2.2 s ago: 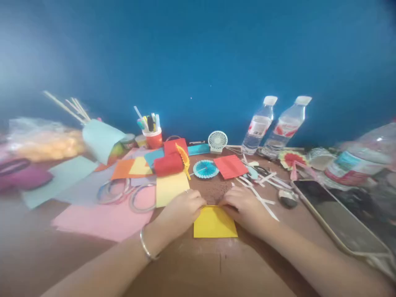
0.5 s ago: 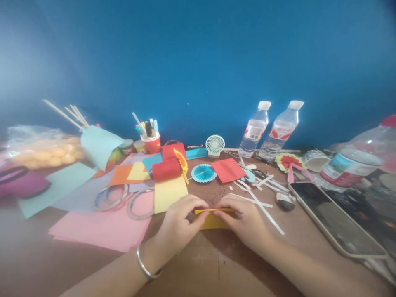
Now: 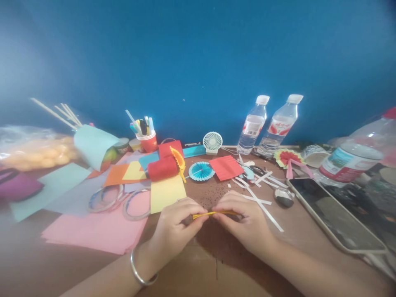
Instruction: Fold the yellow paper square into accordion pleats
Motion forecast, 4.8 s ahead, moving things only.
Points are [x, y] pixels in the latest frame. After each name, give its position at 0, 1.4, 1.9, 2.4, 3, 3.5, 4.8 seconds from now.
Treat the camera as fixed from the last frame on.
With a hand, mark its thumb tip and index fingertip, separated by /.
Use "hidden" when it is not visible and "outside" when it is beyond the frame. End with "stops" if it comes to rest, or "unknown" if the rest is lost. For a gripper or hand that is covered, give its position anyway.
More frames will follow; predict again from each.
yellow paper square: [214, 214] [210, 214] [209, 214] [209, 207] [210, 211] [209, 212] [209, 215]
left hand: [206, 216]/[209, 218] [195, 211]/[197, 213] [197, 211]/[200, 212] [200, 215]/[203, 216] [203, 221]/[206, 222] [204, 225]/[211, 223] [205, 222]/[209, 225]
right hand: [215, 214]/[213, 217] [220, 211]/[219, 216] [220, 210]/[219, 216] [217, 208]/[215, 211] [215, 213]/[215, 220] [213, 217]/[215, 225] [215, 219]/[216, 226]

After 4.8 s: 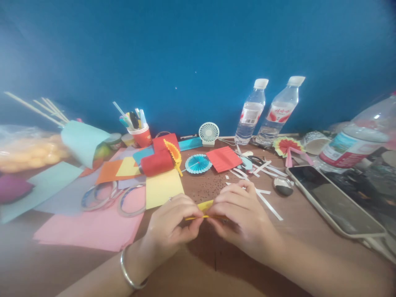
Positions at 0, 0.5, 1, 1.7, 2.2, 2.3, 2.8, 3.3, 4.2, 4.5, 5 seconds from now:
yellow paper square: [205, 209] [205, 211] [205, 215] [207, 221] [207, 221] [207, 220] [207, 223] [206, 218] [205, 219] [203, 217] [199, 211]
left hand: [200, 216]/[204, 219] [201, 219]/[206, 220] [200, 220]/[203, 223] [201, 222]/[205, 226] [202, 224]/[206, 225] [202, 222]/[204, 225] [203, 226]/[207, 223] [198, 221]/[203, 223] [196, 220]/[200, 222] [194, 218]/[198, 219] [189, 212]/[193, 214]
right hand: [211, 213]/[212, 219] [209, 216]/[209, 220] [209, 216]/[211, 223] [209, 218]/[210, 221] [210, 219]/[212, 223] [209, 220]/[213, 222] [212, 219]/[215, 227] [214, 216]/[214, 218] [217, 215]/[216, 219] [219, 212]/[218, 216] [216, 223]/[217, 201]

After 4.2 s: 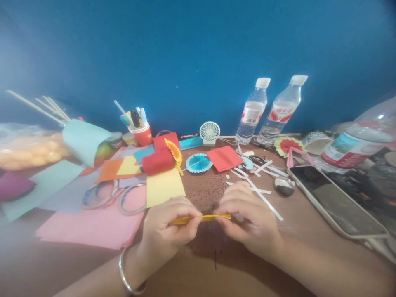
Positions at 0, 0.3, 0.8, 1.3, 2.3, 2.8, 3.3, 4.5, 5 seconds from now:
yellow paper square: [205, 218] [204, 216] [199, 210] [201, 217] [205, 211] [209, 204] [206, 205] [208, 212] [208, 210]
left hand: [197, 219]/[200, 221] [195, 218]/[199, 219] [190, 211]/[193, 213] [195, 217]/[199, 218] [196, 197]/[196, 202] [189, 193]/[195, 192] [191, 196]/[191, 196] [200, 205]/[200, 205] [203, 208]/[202, 205]
right hand: [218, 215]/[217, 218] [219, 212]/[218, 216] [216, 222]/[218, 201] [220, 213]/[218, 216] [216, 196]/[220, 205] [220, 188]/[225, 197] [219, 190]/[213, 190] [208, 206]/[208, 203] [211, 205]/[209, 208]

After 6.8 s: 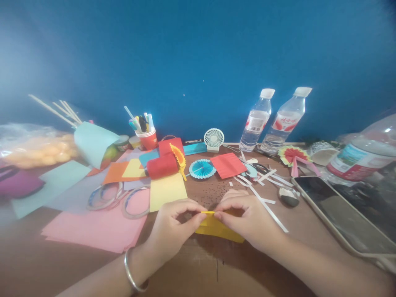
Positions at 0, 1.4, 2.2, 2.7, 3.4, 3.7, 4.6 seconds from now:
left hand: [204, 214]/[207, 216] [201, 218]/[204, 218] [205, 218]/[209, 222] [205, 215]/[211, 216] [208, 213]/[211, 213] [207, 213]/[210, 216] [204, 219]/[207, 225]
right hand: [216, 213]/[214, 219] [215, 214]/[215, 220] [214, 219]/[213, 223] [215, 215]/[214, 201] [216, 210]/[215, 197] [214, 211]/[213, 204] [213, 221]/[214, 224]

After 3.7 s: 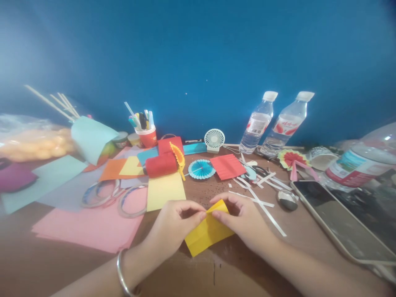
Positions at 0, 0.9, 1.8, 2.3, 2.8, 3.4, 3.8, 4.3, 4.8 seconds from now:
yellow paper square: [207, 229] [209, 225] [207, 225] [206, 230] [209, 233] [207, 228] [207, 227] [210, 226] [214, 221]
left hand: [206, 214]/[209, 218] [203, 220]/[205, 226] [199, 214]/[204, 218] [205, 213]/[209, 217] [205, 220]/[209, 229] [203, 215]/[206, 219] [201, 216]/[206, 220] [201, 213]/[205, 216] [202, 209]/[205, 208]
right hand: [214, 213]/[212, 205] [212, 223]/[213, 225] [217, 210]/[216, 211] [213, 213]/[211, 211] [213, 218]/[214, 223] [218, 210]/[218, 215] [217, 212]/[216, 215] [224, 214]/[222, 218] [221, 210]/[220, 215]

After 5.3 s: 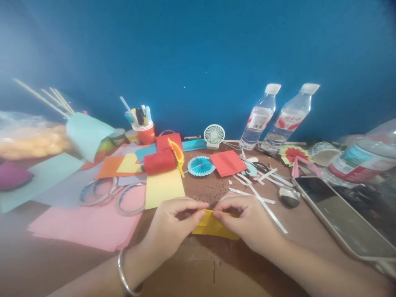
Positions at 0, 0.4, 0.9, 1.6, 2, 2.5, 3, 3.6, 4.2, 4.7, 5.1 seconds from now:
yellow paper square: [213, 224] [212, 225] [212, 232] [207, 220] [209, 224] [209, 225] [210, 227] [214, 225] stops
left hand: [203, 213]/[208, 206] [201, 214]/[210, 204] [205, 216]/[209, 222] [195, 203]/[196, 206] [197, 208]/[199, 215] [199, 210]/[203, 213] [186, 214]/[197, 221] [188, 215]/[200, 217] [195, 208]/[200, 217] [195, 210]/[201, 217] [191, 208]/[195, 217]
right hand: [215, 212]/[214, 220] [216, 213]/[214, 222] [212, 217]/[209, 224] [220, 200]/[215, 196] [221, 205]/[217, 211] [218, 208]/[214, 213] [226, 209]/[218, 215] [227, 211]/[222, 217] [232, 208]/[227, 216] [220, 206]/[213, 210] [220, 212]/[207, 214]

